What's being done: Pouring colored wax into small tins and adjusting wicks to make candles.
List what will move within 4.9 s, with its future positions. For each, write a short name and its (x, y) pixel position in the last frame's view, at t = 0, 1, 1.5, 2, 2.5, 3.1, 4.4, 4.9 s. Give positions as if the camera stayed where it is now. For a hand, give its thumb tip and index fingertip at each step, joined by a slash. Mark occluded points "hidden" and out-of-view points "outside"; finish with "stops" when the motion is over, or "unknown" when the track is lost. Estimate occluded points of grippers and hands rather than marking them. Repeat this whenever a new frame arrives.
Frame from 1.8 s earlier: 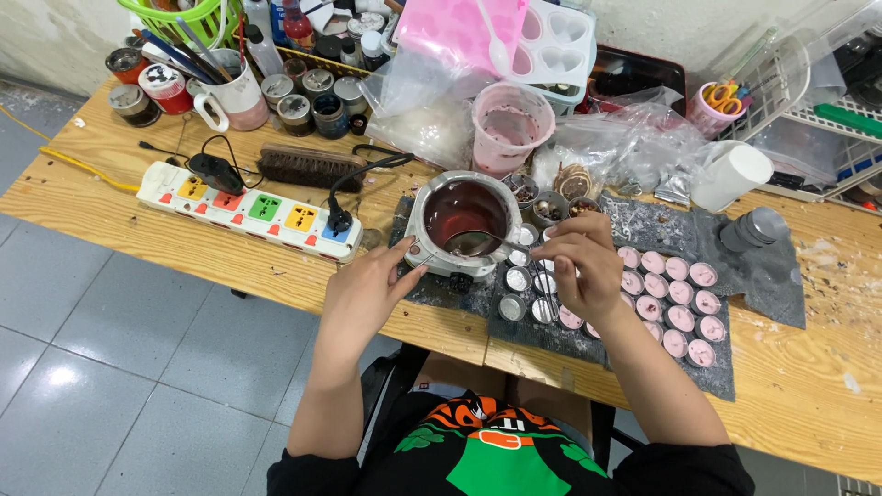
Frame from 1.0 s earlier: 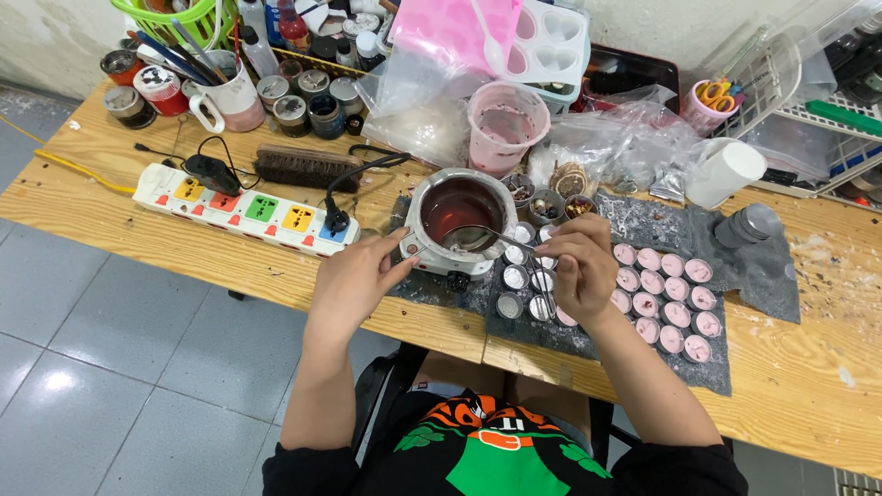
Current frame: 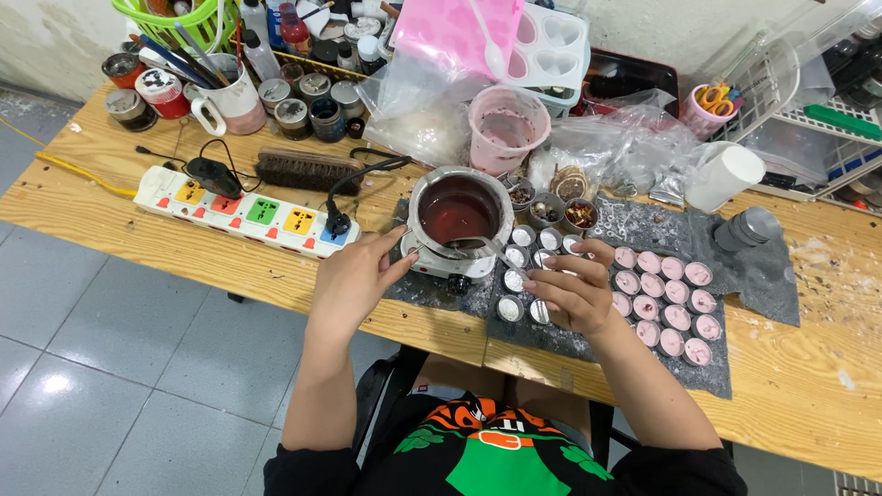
metal spoon: (504, 259) (548, 211) (695, 203) (680, 209) (674, 207) (616, 193) (519, 207) (519, 207)
metal tweezers: (540, 306) (540, 306) (540, 306) (540, 306) (540, 306) (540, 306) (541, 276) (579, 249)
right hand: (543, 303)/(529, 283) (628, 199)/(602, 201) (741, 214)/(727, 214) (688, 215)/(682, 213) (693, 218)/(683, 215) (685, 220)/(661, 213) (538, 282)/(558, 284) (575, 267)/(577, 266)

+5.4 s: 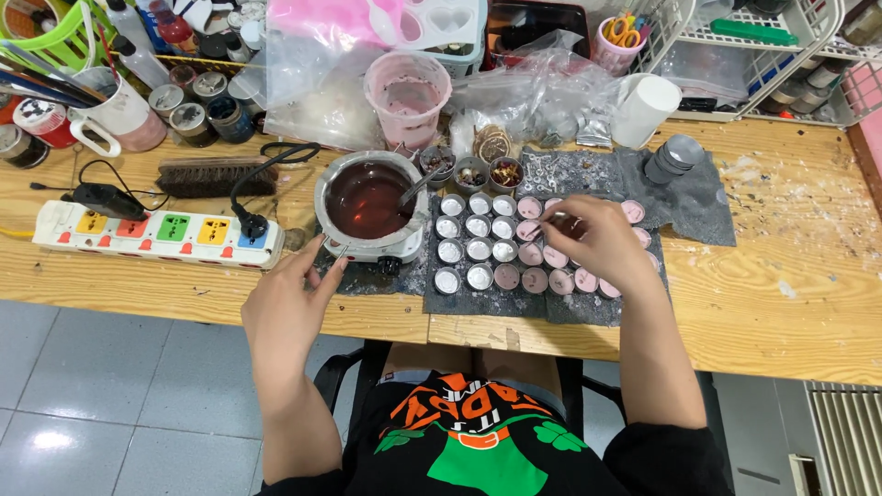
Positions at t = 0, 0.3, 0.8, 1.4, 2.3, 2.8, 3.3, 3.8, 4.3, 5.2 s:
metal spoon: (419, 185) (419, 185) (419, 185) (419, 185) (419, 185) (419, 185) (411, 192) (405, 188) (409, 175) (367, 194)
metal tweezers: (543, 225) (517, 243) (538, 233) (449, 190) (477, 229) (475, 239) (452, 267) stops
small tealight tin: (507, 277) (507, 277) (507, 277) (408, 209) (342, 204) (342, 204) (342, 204) (342, 204) (361, 196) hidden
right hand: (544, 229)/(545, 219) (514, 236)/(518, 231) (531, 239)/(531, 229) (465, 185)/(467, 170) (502, 241)/(503, 217) (480, 250)/(489, 228) (438, 193)/(434, 172) (434, 165)/(430, 176) (472, 139)/(456, 153) (411, 210)/(409, 203)

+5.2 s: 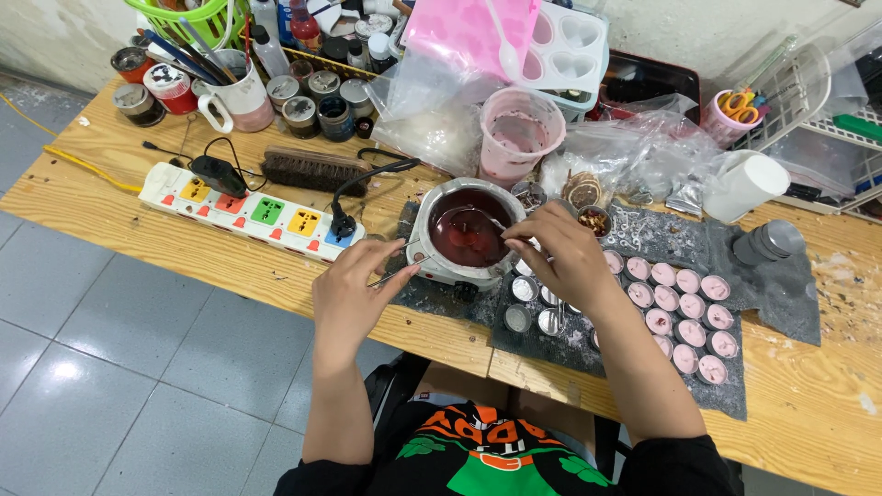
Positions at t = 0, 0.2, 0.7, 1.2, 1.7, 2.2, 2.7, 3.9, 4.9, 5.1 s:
metal spoon: (498, 226) (496, 226) (496, 236) (503, 227) (499, 223) (496, 228) (499, 227) (512, 216) (501, 223) (507, 216)
right hand: (511, 241)/(511, 234) (514, 243)/(506, 227) (518, 258)/(506, 245) (525, 246)/(516, 236) (516, 241)/(508, 229) (512, 238)/(505, 229) (522, 243)/(510, 231) stops

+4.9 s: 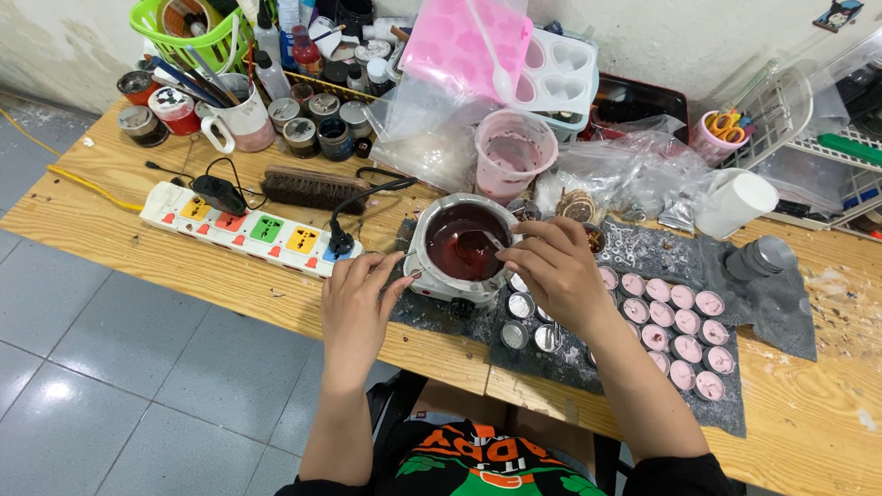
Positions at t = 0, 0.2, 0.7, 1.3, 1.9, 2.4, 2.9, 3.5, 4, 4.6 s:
left hand: (409, 283)/(399, 255) (410, 283)/(399, 254) (410, 283)/(400, 254) (410, 284)/(399, 254) (410, 283)/(400, 256) (412, 284)/(400, 255) (410, 282)/(400, 254) (407, 278)/(398, 252) (406, 282)/(392, 253) (356, 248)/(363, 239)

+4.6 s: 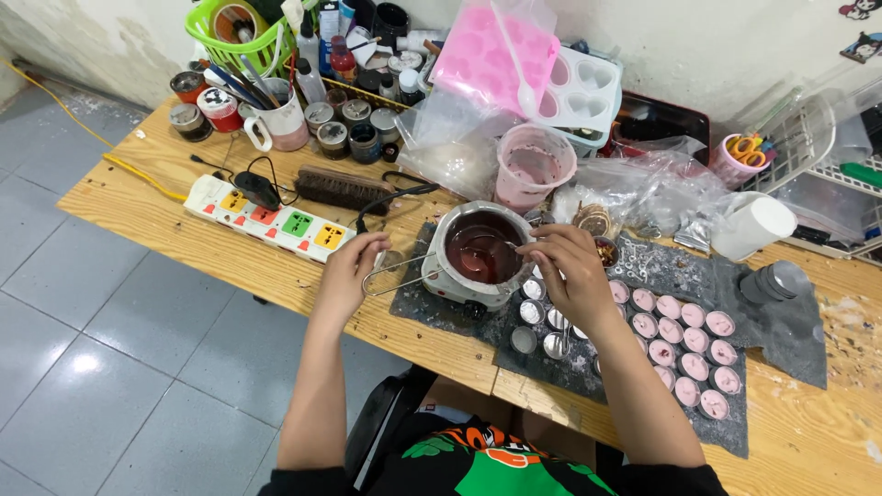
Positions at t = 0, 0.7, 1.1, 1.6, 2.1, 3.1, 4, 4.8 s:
metal spoon: (507, 245) (509, 249) (510, 248) (509, 249) (512, 248) (525, 254) (514, 240) (522, 248)
left hand: (377, 243)/(384, 235) (411, 223)/(410, 203) (406, 225)/(406, 208) (408, 218)/(406, 214) (403, 213)/(403, 219) (456, 234)/(463, 223) (433, 294)/(418, 264) (435, 293)/(424, 262)
right hand: (533, 253)/(525, 249) (530, 255)/(523, 249) (528, 254)/(522, 248) (528, 254)/(521, 248) (527, 255)/(522, 247) (536, 252)/(530, 246) (531, 253)/(527, 245) (583, 234)/(590, 224)

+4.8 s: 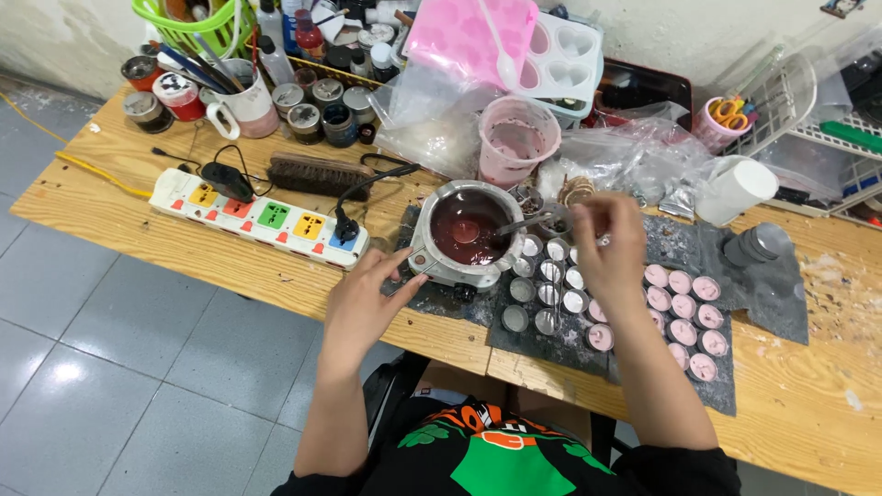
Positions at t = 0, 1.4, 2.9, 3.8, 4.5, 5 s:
metal tweezers: (557, 299) (492, 225) (499, 225) (537, 252) (543, 244) (557, 245)
small tealight tin: (466, 231) (464, 230) (467, 230) (504, 247) (510, 239) (520, 238)
right hand: (571, 211)/(577, 200) (507, 234)/(517, 228) (508, 231)/(527, 227) (554, 266)/(558, 262) (555, 259)/(563, 254) (572, 257)/(578, 254)

